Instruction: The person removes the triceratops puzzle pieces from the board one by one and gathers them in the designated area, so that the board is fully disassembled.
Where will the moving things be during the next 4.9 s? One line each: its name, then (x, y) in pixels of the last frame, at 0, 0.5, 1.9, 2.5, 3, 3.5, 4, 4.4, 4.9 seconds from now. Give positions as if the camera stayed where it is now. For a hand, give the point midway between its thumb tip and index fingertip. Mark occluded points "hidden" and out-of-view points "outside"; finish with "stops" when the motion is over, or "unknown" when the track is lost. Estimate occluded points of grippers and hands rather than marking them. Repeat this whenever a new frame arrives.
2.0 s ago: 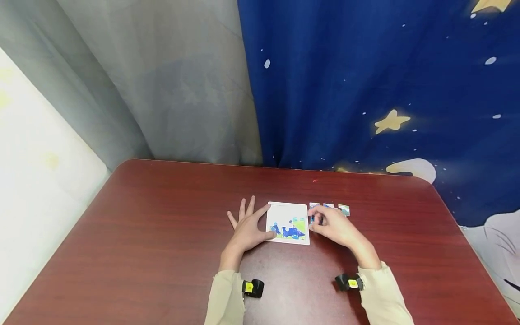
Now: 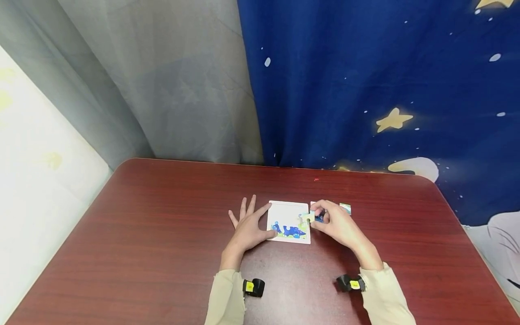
light green and pale blue puzzle piece: (308, 218) (339, 215) (348, 223) stops
right hand: (308, 218) (337, 218) (348, 224) (347, 224) (347, 224) (333, 218) (275, 233) stops

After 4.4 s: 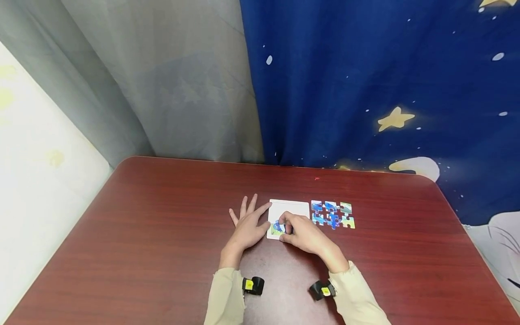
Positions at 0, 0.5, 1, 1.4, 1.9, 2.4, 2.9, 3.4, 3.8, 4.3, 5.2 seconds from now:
blue and green corner puzzle piece: (277, 229) (278, 227) (278, 228) (277, 229) (278, 229) (278, 229) (301, 216) (322, 228) (320, 234) stops
right hand: (275, 232) (275, 232) (275, 232) (275, 232) (275, 232) (276, 232) (299, 219) (322, 231) (319, 236) stops

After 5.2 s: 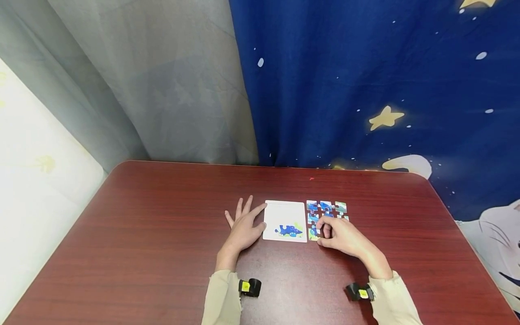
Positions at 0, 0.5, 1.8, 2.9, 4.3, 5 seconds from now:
mostly dark blue edge puzzle piece: (284, 231) (284, 231) (285, 230) (301, 219) (332, 235) (331, 235)
right hand: (314, 236) (303, 235) (284, 232) (303, 220) (333, 236) (332, 235)

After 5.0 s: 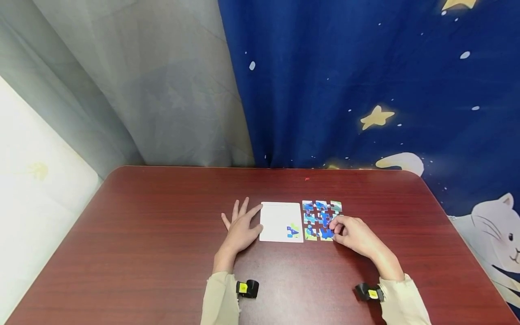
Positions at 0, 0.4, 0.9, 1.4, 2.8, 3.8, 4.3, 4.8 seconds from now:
blue and yellow-green corner puzzle piece: (292, 232) (292, 232) (292, 232) (293, 232) (295, 230) (342, 226) (344, 233) (344, 235)
right hand: (328, 234) (329, 228) (303, 234) (291, 235) (295, 231) (342, 229) (344, 234) (344, 236)

